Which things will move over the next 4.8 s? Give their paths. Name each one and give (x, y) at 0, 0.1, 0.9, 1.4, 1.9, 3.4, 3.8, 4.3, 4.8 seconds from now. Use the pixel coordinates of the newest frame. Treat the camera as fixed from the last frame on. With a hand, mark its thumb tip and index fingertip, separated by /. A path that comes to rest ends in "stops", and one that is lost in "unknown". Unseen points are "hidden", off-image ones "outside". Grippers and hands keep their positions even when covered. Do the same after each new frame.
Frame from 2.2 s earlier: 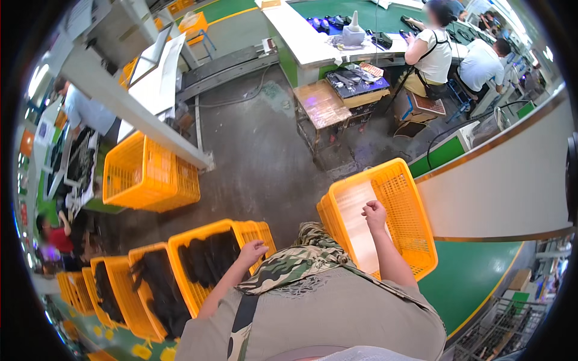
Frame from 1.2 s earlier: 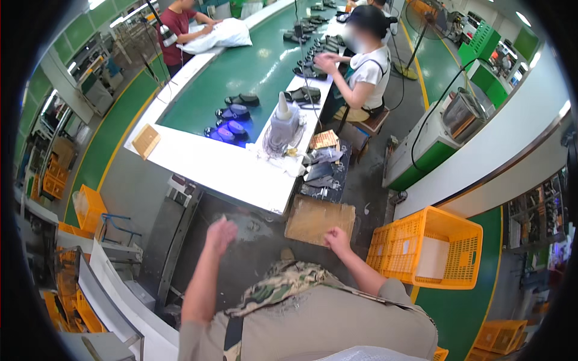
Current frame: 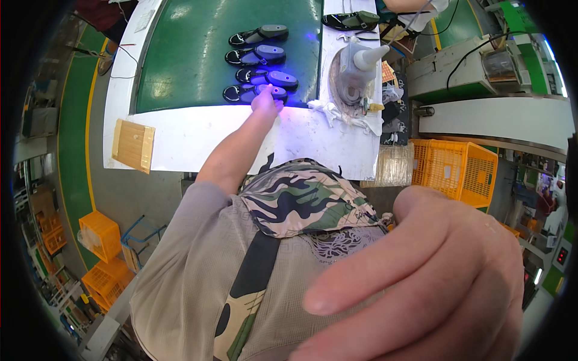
black patent shoe on green last: (254, 94) (254, 92) (255, 87) (239, 55) (238, 68) (270, 49) outside (291, 16) (251, 102)
wooden-handled brush wrapped in cloth: (370, 106) (370, 106) (370, 106) (370, 106) (368, 108) (358, 97) (360, 94) (360, 97) (339, 84)
left hand: (271, 85)/(272, 93) (273, 81)/(275, 90) (266, 73)/(273, 75) (252, 45)/(255, 52) (244, 74)/(245, 71) (278, 59)/(274, 48) outside (307, 24)/(299, 13) (276, 113)/(268, 89)
right hand: (487, 307)/(496, 307) (453, 341)/(455, 352) (302, 155)/(276, 131) (375, 131)/(377, 128) (368, 109)/(372, 112) (360, 103)/(359, 101) (360, 104)/(361, 101) (361, 107)/(362, 102) (343, 86)/(346, 83)

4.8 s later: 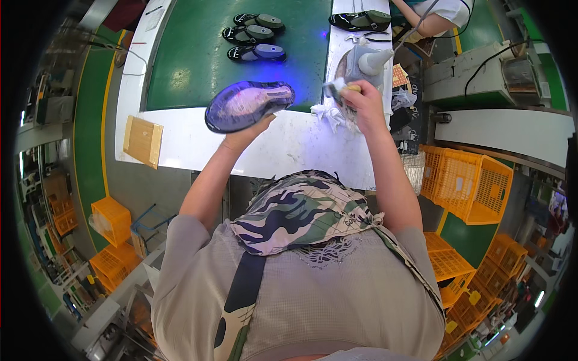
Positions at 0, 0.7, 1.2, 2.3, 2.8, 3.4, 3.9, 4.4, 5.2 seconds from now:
black patent shoe on green last: (248, 105) (260, 132) (258, 150) (185, 219) (179, 241) (199, 346) hidden hidden hidden
black patent shoe on green last: (256, 53) (256, 53) (256, 53) (256, 53) (256, 53) (256, 53) (256, 53) (250, 69) (183, 105)
wooden-handled brush wrapped in cloth: (340, 88) (276, 99) (252, 93) (216, 177) (180, 219) (216, 170) (272, 137) (340, 118) (323, 76)
left hand: (273, 117)/(266, 92) (269, 145)/(260, 120) (265, 178)/(262, 153) (195, 219)/(187, 200) (200, 231)/(183, 231) (196, 339)/(199, 337) (171, 261)/(174, 264) (260, 57)/(260, 66) (225, 109)/(212, 82)
right hand: (344, 91)/(349, 88) (276, 98)/(282, 87) (256, 94)/(263, 84) (221, 174)/(221, 165) (182, 215)/(182, 210) (213, 166)/(214, 161) (274, 130)/(280, 127) (345, 122)/(351, 120) (326, 75)/(333, 72)

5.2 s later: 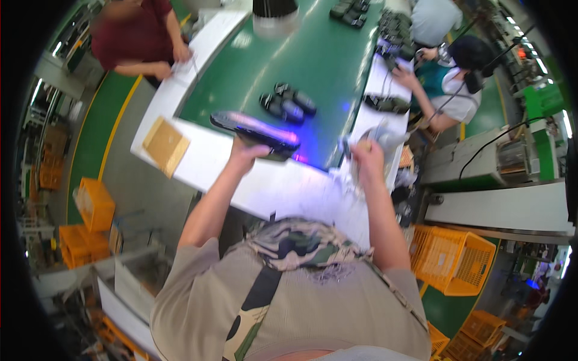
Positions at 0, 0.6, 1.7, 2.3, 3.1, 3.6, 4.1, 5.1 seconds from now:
black patent shoe on green last: (256, 134) (272, 199) (216, 248) (193, 263) (143, 334) hidden hidden hidden
black patent shoe on green last: (282, 108) (282, 108) (282, 108) (282, 108) (282, 108) (282, 108) (282, 108) (258, 140)
wooden-handled brush wrapped in cloth: (350, 147) (295, 161) (220, 217) (222, 226) (221, 218) (270, 188) (341, 179) (327, 130)
left hand: (267, 151)/(261, 124) (279, 199)/(271, 171) (227, 251)/(226, 232) (196, 263)/(193, 248) (143, 330)/(140, 328) (133, 334)/(126, 335) (275, 122)/(268, 134) (275, 159)/(267, 134)
right hand: (352, 147)/(358, 146) (294, 160)/(300, 153) (224, 220)/(227, 210) (224, 229)/(226, 220) (220, 216)/(222, 211) (272, 185)/(275, 181) (341, 178)/(347, 177) (328, 129)/(334, 126)

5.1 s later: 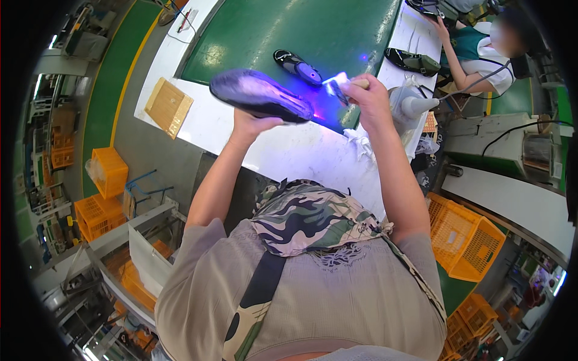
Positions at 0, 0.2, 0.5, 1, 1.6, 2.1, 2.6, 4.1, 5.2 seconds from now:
black patent shoe on green last: (260, 97) (266, 129) (272, 143) (273, 138) (262, 165) (251, 174) (229, 191) hidden hidden
black patent shoe on green last: (297, 67) (297, 67) (297, 67) (297, 67) (297, 67) (297, 67) (297, 67) (297, 67) (289, 59)
wooden-handled brush wrapped in cloth: (343, 87) (321, 90) (310, 99) (292, 98) (270, 119) (273, 163) (280, 163) (259, 146) (385, 135)
left hand: (280, 119)/(270, 90) (287, 131)/(280, 103) (282, 136)/(277, 111) (274, 159)/(268, 139) (266, 188)/(267, 160) (253, 185)/(257, 165) (227, 194)/(229, 177) (112, 316)/(111, 317) (281, 61)/(295, 59)
right hand: (344, 86)/(351, 83) (320, 90)/(327, 85) (309, 98)/(316, 93) (294, 100)/(300, 91) (273, 121)/(280, 113) (277, 166)/(282, 157) (282, 167)/(286, 156) (262, 138)/(267, 138) (387, 133)/(391, 139)

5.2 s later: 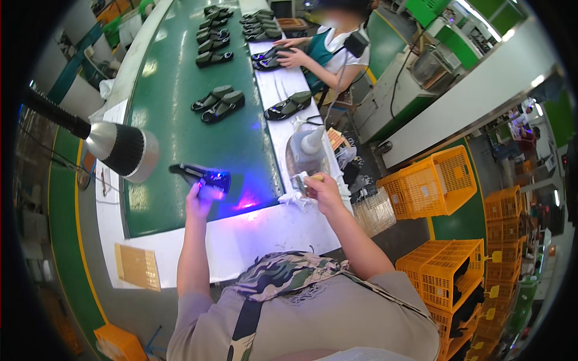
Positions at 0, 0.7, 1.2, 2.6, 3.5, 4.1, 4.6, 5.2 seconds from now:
black patent shoe on green last: (201, 179) (257, 242) (266, 247) (242, 297) outside hidden hidden hidden
wooden-handled brush wrapped in cloth: (305, 181) (261, 169) (258, 195) (259, 241) (210, 286) (221, 283) (236, 261) (291, 205)
left hand: (196, 184)/(205, 174) (244, 220)/(229, 203) (255, 230)/(243, 213) (232, 286)/(224, 272) outside unknown
right hand: (305, 179)/(312, 180) (262, 172)/(265, 163) (259, 195)/(260, 187) (259, 241)/(259, 233) (206, 282)/(207, 278) (217, 285)/(219, 280) (231, 264)/(235, 259) (291, 200)/(293, 200)

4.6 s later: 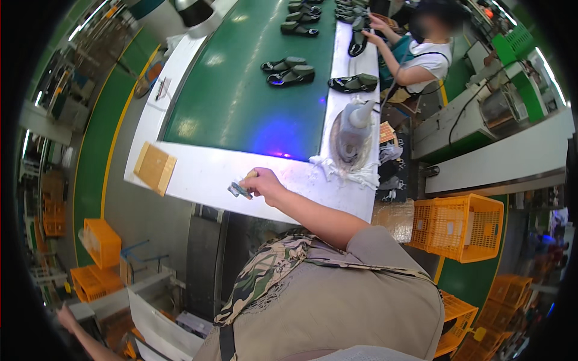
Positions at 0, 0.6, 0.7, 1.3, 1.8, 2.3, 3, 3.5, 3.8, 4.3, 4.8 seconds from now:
black patent shoe on green last: (291, 77) (291, 77) (291, 77) (291, 77) (291, 77) (289, 90) (272, 140) (266, 157) (267, 170) (252, 186) (210, 206)
wooden-handled brush wrapped in cloth: (242, 186) (318, 161) (323, 161) (336, 158) (336, 161) (329, 158) (315, 124) (279, 129) (265, 119) (261, 166) (256, 174)
right hand: (236, 186)/(242, 184) (319, 156)/(322, 158) (325, 156)/(328, 158) (341, 155)/(343, 157) (337, 160)/(342, 161) (332, 158)/(337, 159) (316, 124)/(322, 121) (280, 128)/(286, 124) (266, 124)/(272, 116) (266, 167)/(270, 158) (256, 177)/(260, 168)

